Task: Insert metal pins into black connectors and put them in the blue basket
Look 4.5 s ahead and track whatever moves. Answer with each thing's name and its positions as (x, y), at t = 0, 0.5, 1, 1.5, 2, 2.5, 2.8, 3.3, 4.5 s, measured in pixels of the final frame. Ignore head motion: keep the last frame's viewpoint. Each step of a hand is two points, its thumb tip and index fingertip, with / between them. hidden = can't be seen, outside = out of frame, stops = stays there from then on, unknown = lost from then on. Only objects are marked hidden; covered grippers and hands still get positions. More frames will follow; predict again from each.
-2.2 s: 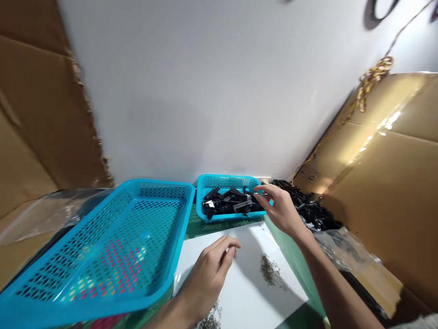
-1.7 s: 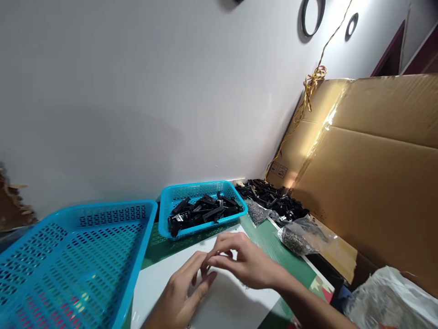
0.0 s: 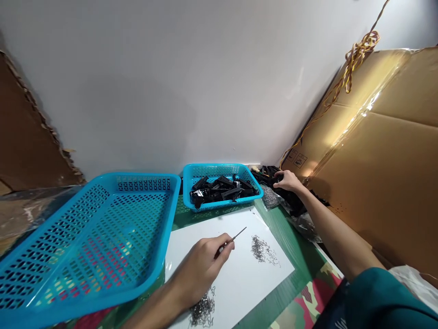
small thin screwdriver: (231, 240) (229, 240) (232, 246) (221, 261) (230, 245) (232, 242) (233, 247) (232, 245) (231, 243)
handful of black connectors: hidden (301, 180) (273, 148) (141, 220) (130, 231) (130, 231) (130, 231) (130, 231) hidden
handful of black connectors: hidden hidden hidden hidden hidden (301, 197) (305, 195) (325, 189) (120, 240)
left hand: (233, 242)/(230, 258) (234, 242)/(230, 259) (234, 250)/(233, 264) (231, 254)/(239, 244) (235, 247)/(227, 263) (235, 246)/(224, 263) (236, 250)/(230, 264) (236, 247)/(228, 264) (235, 246)/(227, 264)
right hand: (273, 180)/(275, 175) (290, 167)/(291, 166) (259, 129)/(259, 132) (82, 212)/(99, 213) (246, 180)/(249, 164) (296, 209)/(290, 189) (300, 202)/(297, 192) (317, 173)/(319, 174) (218, 168)/(218, 152)

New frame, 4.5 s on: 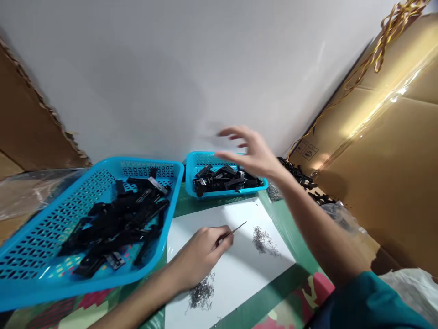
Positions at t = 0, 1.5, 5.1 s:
small thin screwdriver: (231, 232) (234, 240) (223, 238)
left hand: (235, 235)/(226, 252) (233, 245)/(225, 258) (233, 236)/(231, 247)

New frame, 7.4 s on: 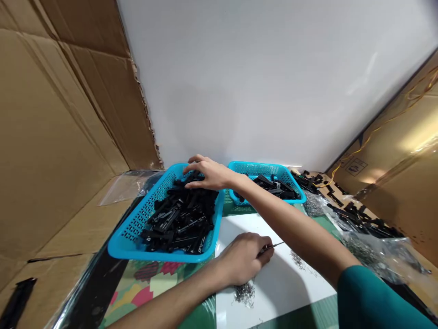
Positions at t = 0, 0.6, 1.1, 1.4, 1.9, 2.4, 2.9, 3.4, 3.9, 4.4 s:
small thin screwdriver: (270, 247) (272, 234) (271, 234) (273, 234) (272, 235) (271, 226) (275, 242) (272, 233) stops
handful of black connectors: hidden (376, 212) (365, 209) (366, 209) (363, 205) (385, 177) (210, 172) hidden hidden hidden
left hand: (272, 250)/(269, 259) (275, 238)/(273, 243) (276, 239)/(271, 246) (277, 236)/(273, 247) (277, 237)/(270, 249) (274, 229)/(273, 241) (277, 244)/(275, 255) (277, 235)/(274, 248) stops
right hand: (188, 184)/(187, 175) (354, 196)/(353, 183) (356, 214)/(352, 199) (355, 214)/(356, 198) (354, 207)/(350, 196) (367, 180)/(366, 183) (211, 178)/(206, 177) (298, 175)/(285, 168) (334, 200)/(330, 190) (333, 196)/(334, 193)

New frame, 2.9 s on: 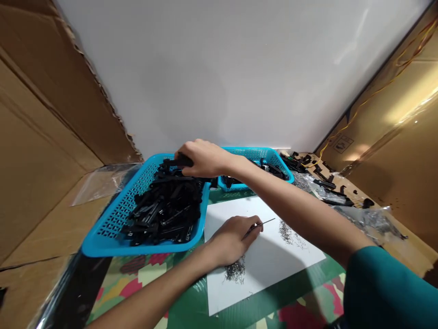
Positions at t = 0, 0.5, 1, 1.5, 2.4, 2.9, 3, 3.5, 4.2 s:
small thin screwdriver: (260, 224) (256, 216) (256, 213) (256, 215) (256, 222) (258, 219) (258, 219) (258, 217) (257, 214)
handful of black connectors: hidden hidden (325, 177) (321, 175) (235, 121) hidden hidden hidden hidden
handful of black connectors: hidden hidden hidden hidden hidden hidden hidden (340, 186) (399, 184)
left hand: (262, 226)/(260, 236) (261, 218)/(259, 230) (263, 216)/(257, 228) (262, 217)/(257, 229) (259, 225)/(259, 235) (257, 220)/(258, 231) (258, 220)/(258, 232) (260, 219)/(260, 230) (259, 220)/(258, 219)
right hand: (187, 169)/(183, 168) (278, 157)/(264, 151) (316, 178)/(313, 170) (316, 175)/(317, 172) (238, 128)/(243, 141) (226, 153)/(218, 146) (274, 151)/(271, 146) (336, 199)/(338, 194) (395, 184)/(398, 187)

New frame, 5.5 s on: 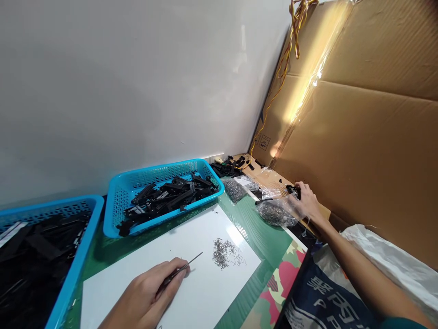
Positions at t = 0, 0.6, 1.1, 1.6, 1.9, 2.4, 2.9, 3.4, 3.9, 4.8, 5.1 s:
small thin screwdriver: (185, 265) (185, 265) (185, 264) (187, 264) (187, 264) (187, 264) (187, 263) (187, 263) (184, 265) (173, 262) (167, 275)
handful of black connectors: (294, 191) (297, 189) (311, 190) (314, 191) (305, 197) (301, 200) (294, 201) (317, 186) (261, 205) (236, 228) (221, 242)
left hand: (187, 274)/(189, 271) (187, 274)/(189, 271) (187, 274)/(189, 269) (187, 275)/(189, 270) (187, 275)/(190, 267) (187, 274)/(189, 269) (189, 273)/(190, 271) (187, 273)/(189, 269) (185, 271)/(191, 274) (179, 266)/(175, 289) (172, 277)/(171, 285)
right hand: (290, 194)/(293, 187) (295, 192)/(297, 184) (310, 182)/(316, 182) (307, 193)/(312, 185) (302, 199)/(301, 194) (296, 201)/(294, 200) (290, 203)/(291, 198) (304, 185)/(309, 185) (265, 189)/(261, 190) (235, 208)/(235, 204) (209, 229)/(219, 226)

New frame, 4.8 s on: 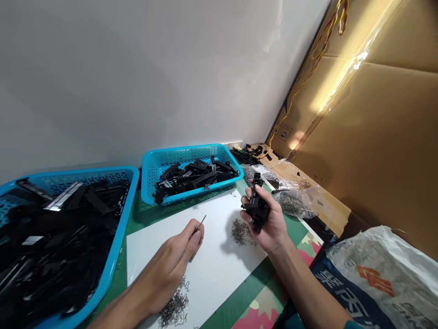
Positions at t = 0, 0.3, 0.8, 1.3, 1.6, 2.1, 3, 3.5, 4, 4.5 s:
small thin screwdriver: (198, 228) (193, 237) (193, 253) (191, 243) (191, 247) (179, 229) (176, 233) (157, 221) (154, 228) (169, 216)
handful of black connectors: (257, 207) (243, 216) (228, 228) (225, 228) (222, 225) (193, 196) hidden hidden hidden hidden
black plastic connector: hidden hidden hidden hidden hidden (207, 235) (207, 235) (197, 227) hidden hidden
left hand: (203, 232)/(199, 251) (198, 239)/(196, 247) (204, 250)/(206, 239) (198, 243)/(208, 240) (196, 245)/(208, 238) (185, 228)/(194, 235) (179, 234)/(188, 240) (170, 221)/(172, 228) (174, 216)/(175, 225) (176, 215)/(180, 217)
right hand: (257, 187)/(256, 184) (233, 203)/(240, 202) (210, 222)/(223, 221) (204, 225)/(220, 223) (203, 220)/(215, 219) (166, 200)/(176, 193) (151, 232)/(170, 238) (195, 237)/(208, 245) (52, 226)/(61, 221) (263, 152)/(266, 148)

